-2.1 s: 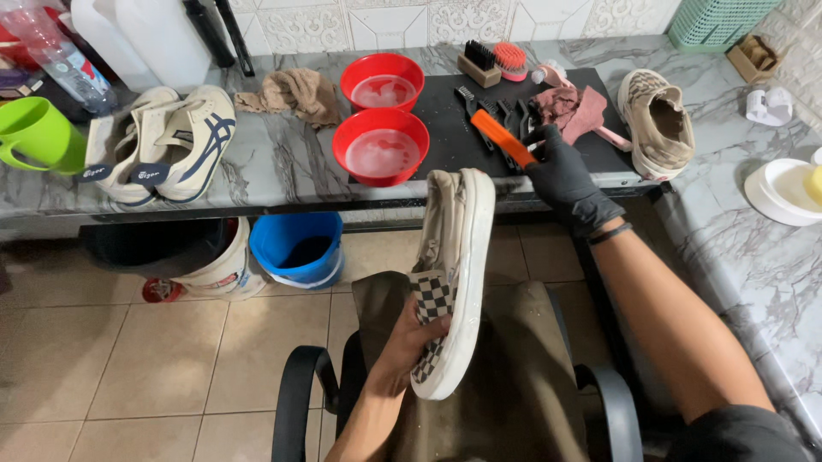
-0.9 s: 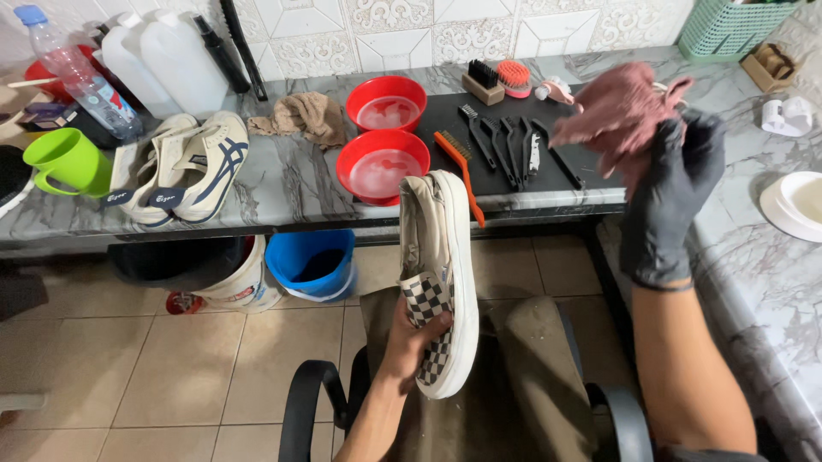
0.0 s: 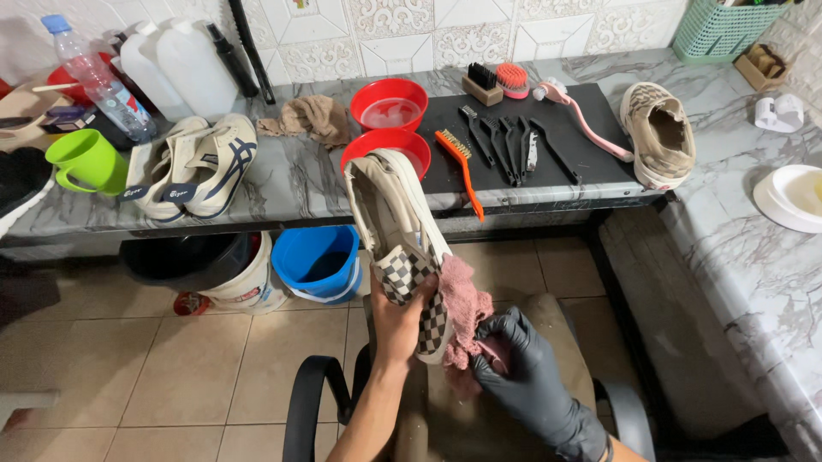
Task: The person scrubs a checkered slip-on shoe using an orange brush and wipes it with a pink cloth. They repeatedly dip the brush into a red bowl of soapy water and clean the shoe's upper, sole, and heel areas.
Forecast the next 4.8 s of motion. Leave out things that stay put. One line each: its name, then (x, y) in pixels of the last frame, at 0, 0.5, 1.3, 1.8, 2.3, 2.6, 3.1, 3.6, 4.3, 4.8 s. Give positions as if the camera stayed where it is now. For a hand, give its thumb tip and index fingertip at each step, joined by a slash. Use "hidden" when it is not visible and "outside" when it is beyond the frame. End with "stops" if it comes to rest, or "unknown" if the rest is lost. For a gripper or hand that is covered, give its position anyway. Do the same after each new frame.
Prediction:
checkered slip-on shoe: (405, 250) (433, 261) (379, 247) (452, 287) (439, 285) (425, 287) (418, 287) (403, 279) (385, 299) (422, 321)
orange long-handled brush: (462, 169) (462, 169) (462, 169) (462, 169) (462, 169) (455, 163) (433, 71) (399, 101) (400, 131) (465, 170)
pink cloth: (465, 314) (466, 229) (453, 337) (570, 129) (581, 122) stops
left hand: (433, 287)/(396, 252) (461, 297)/(428, 259) (417, 285)/(375, 262) (456, 334)/(458, 304) (443, 335)/(445, 303) (434, 329)/(433, 297) (424, 322)/(419, 296) (416, 290)/(407, 265) (398, 335)/(399, 312) (430, 373)/(428, 335)
right hand: (479, 358)/(483, 349) (472, 229)/(472, 211) (458, 308)/(458, 296) (613, 116)/(626, 111) (544, 156)/(550, 143) (463, 177)/(488, 190) (468, 96)/(462, 95) (417, 125)/(431, 113) (436, 162)/(423, 140) (498, 161)/(486, 152)

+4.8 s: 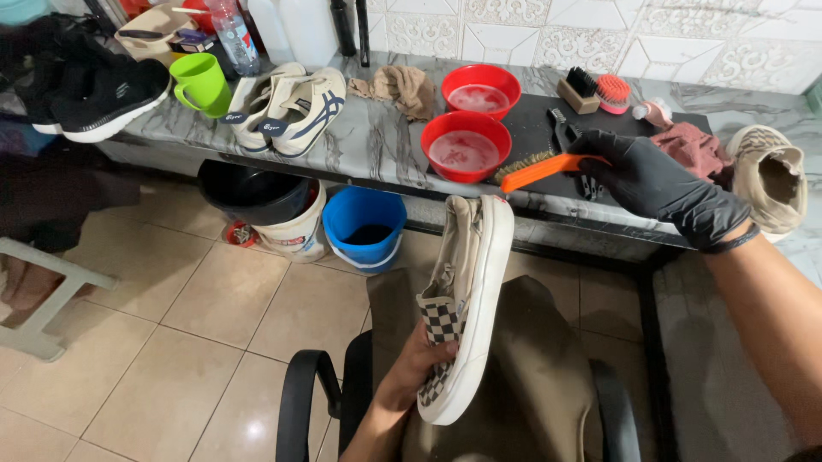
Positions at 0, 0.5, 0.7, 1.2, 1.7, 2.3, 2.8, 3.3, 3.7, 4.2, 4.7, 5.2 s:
checkered slip-on shoe: (465, 305) (482, 303) (481, 308) (477, 299) (475, 299) (469, 291) (464, 285) (460, 287) (459, 287) (461, 289) (468, 293) (483, 302)
orange long-handled brush: (565, 163) (659, 163) (653, 166) (613, 190) (598, 196) (572, 231) (548, 277) (534, 271) (549, 251) (565, 242) (608, 230) (639, 135)
left hand: (461, 356)/(466, 321) (478, 346)/(483, 319) (477, 351)/(480, 325) (477, 341)/(480, 319) (474, 339)/(474, 311) (472, 330)/(469, 302) (476, 324)/(465, 289) (471, 334)/(464, 299) (468, 330)/(462, 296) (466, 333)/(463, 306) (473, 338)/(473, 308) (481, 354)/(476, 313)
right hand: (585, 171)/(573, 159) (586, 176)/(606, 192) (578, 193)/(594, 204) (543, 217)/(570, 227) (544, 215)/(563, 226) (542, 235)/(551, 249) (529, 263)/(541, 286) (520, 257)/(534, 279) (538, 238)/(556, 264) (555, 226)/(565, 250) (511, 242)/(550, 261) (577, 127)/(596, 145)

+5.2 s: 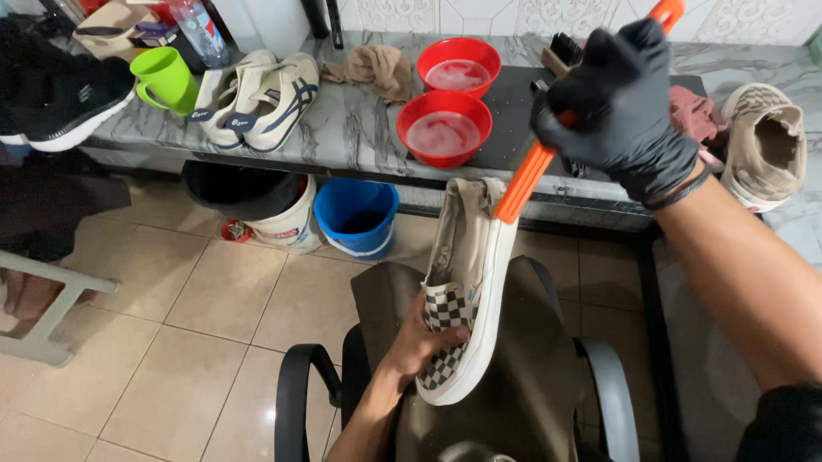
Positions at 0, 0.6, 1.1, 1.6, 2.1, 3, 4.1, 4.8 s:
checkered slip-on shoe: (466, 290) (444, 277) (468, 271) (460, 279) (431, 266) (418, 243) (456, 309) (458, 317)
orange long-handled brush: (575, 118) (524, 246) (528, 202) (506, 246) (522, 239) (496, 75) (582, 121) (531, 172)
left hand: (466, 344)/(461, 301) (449, 316)/(452, 285) (472, 308)/(462, 266) (460, 271)/(462, 267) (435, 253)/(429, 260) (418, 240)/(410, 241) (447, 243)/(439, 217) (458, 246)/(458, 247)
right hand: (547, 101)/(569, 119) (507, 226)/(521, 241) (478, 240)/(480, 205) (466, 288)/(475, 260) (520, 241)/(526, 264) (494, 85)/(500, 84) (555, 135)/(562, 124) (491, 193)/(523, 181)

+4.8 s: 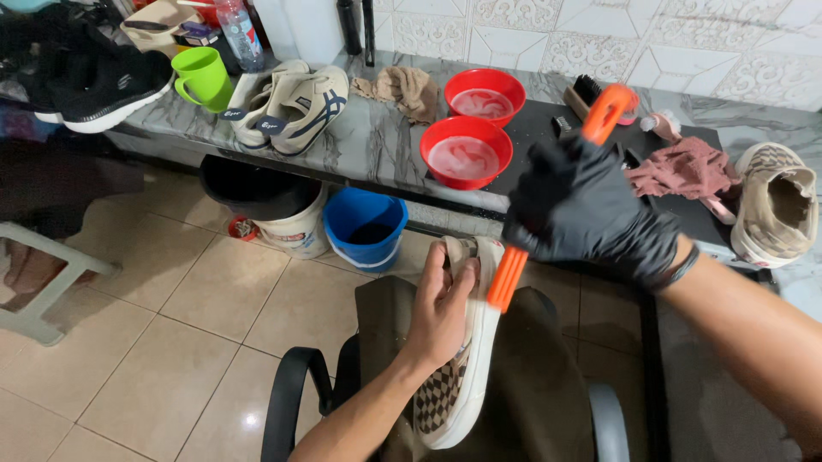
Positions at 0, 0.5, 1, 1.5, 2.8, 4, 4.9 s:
checkered slip-on shoe: (465, 340) (454, 334) (466, 330) (471, 323) (465, 324) (453, 257) (463, 268)
orange long-handled brush: (550, 205) (513, 250) (552, 181) (538, 203) (522, 286) (602, 295) (557, 123)
left hand: (471, 269)/(471, 270) (455, 262)/(461, 258) (456, 244)/(464, 247) (464, 242)/(466, 237) (459, 242)/(468, 242) (447, 246)/(428, 268) (456, 257)/(455, 268)
right hand: (508, 221)/(541, 212) (476, 258)/(514, 237) (479, 269)/(511, 260) (488, 261)/(509, 250) (508, 261)/(535, 273) (583, 310)/(582, 316) (564, 154)/(556, 143)

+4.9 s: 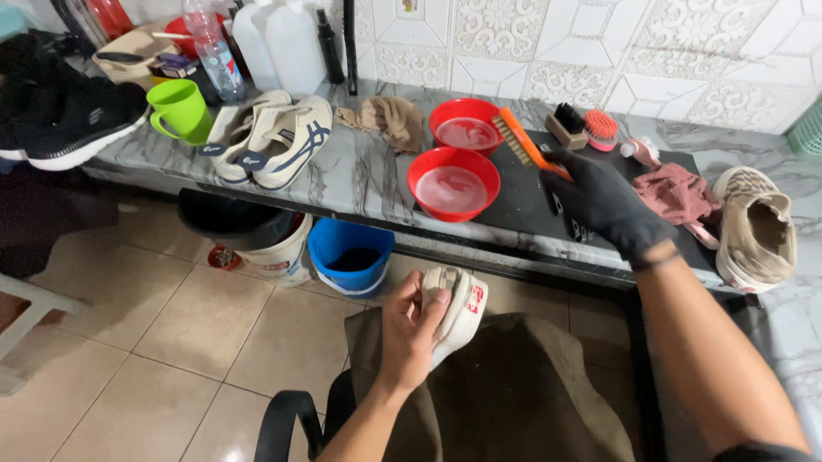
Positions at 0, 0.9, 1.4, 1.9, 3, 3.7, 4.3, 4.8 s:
checkered slip-on shoe: (453, 311) (427, 312) (459, 349) (462, 354) (463, 357) (470, 355) (470, 353) (464, 346)
orange long-handled brush: (539, 157) (487, 184) (609, 255) (569, 293) (557, 306) (626, 248) (548, 202) (528, 199)
left hand: (446, 300)/(445, 310) (416, 282)/(412, 302) (468, 295)/(463, 300) (475, 304)/(473, 306) (483, 298)/(480, 310) (476, 297)/(474, 302) (467, 300)/(463, 313) (459, 289)/(456, 298)
right hand: (549, 187)/(539, 175) (506, 197)/(504, 185) (562, 219)/(577, 227) (514, 235)/(546, 240) (502, 279)/(531, 280) (573, 227)/(586, 236) (547, 190)/(551, 182) (690, 182)/(689, 193)

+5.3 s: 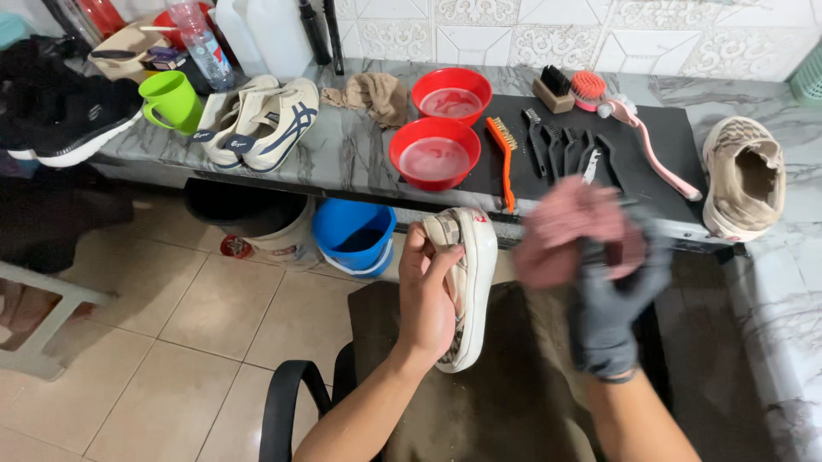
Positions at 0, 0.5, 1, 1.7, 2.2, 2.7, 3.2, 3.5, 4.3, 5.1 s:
checkered slip-on shoe: (465, 285) (429, 255) (440, 303) (416, 282) (406, 273) (399, 285) (442, 320) (442, 312) (441, 295) (434, 308)
orange long-handled brush: (505, 160) (505, 160) (505, 160) (528, 143) (468, 160) (493, 175) (555, 245) (545, 234) (531, 254) (551, 160)
pink cloth: (572, 231) (465, 318) (575, 174) (648, 165) stops
left hand: (458, 251)/(448, 245) (423, 252)/(410, 244) (433, 291)/(423, 287) (417, 259)/(407, 281) (399, 260)/(391, 281) (397, 268)/(383, 292) (461, 287)/(425, 316) (460, 282)/(438, 311) (445, 275)/(430, 302) (428, 288)/(419, 311)
right hand: (591, 244)/(623, 223) (462, 326)/(462, 311) (611, 158)/(592, 154) (528, 155)/(544, 156) (474, 161)/(486, 148) (500, 200)/(491, 184) (539, 232)/(566, 251) (534, 225)/(551, 239) (527, 242)/(532, 265) (553, 172)/(562, 167)

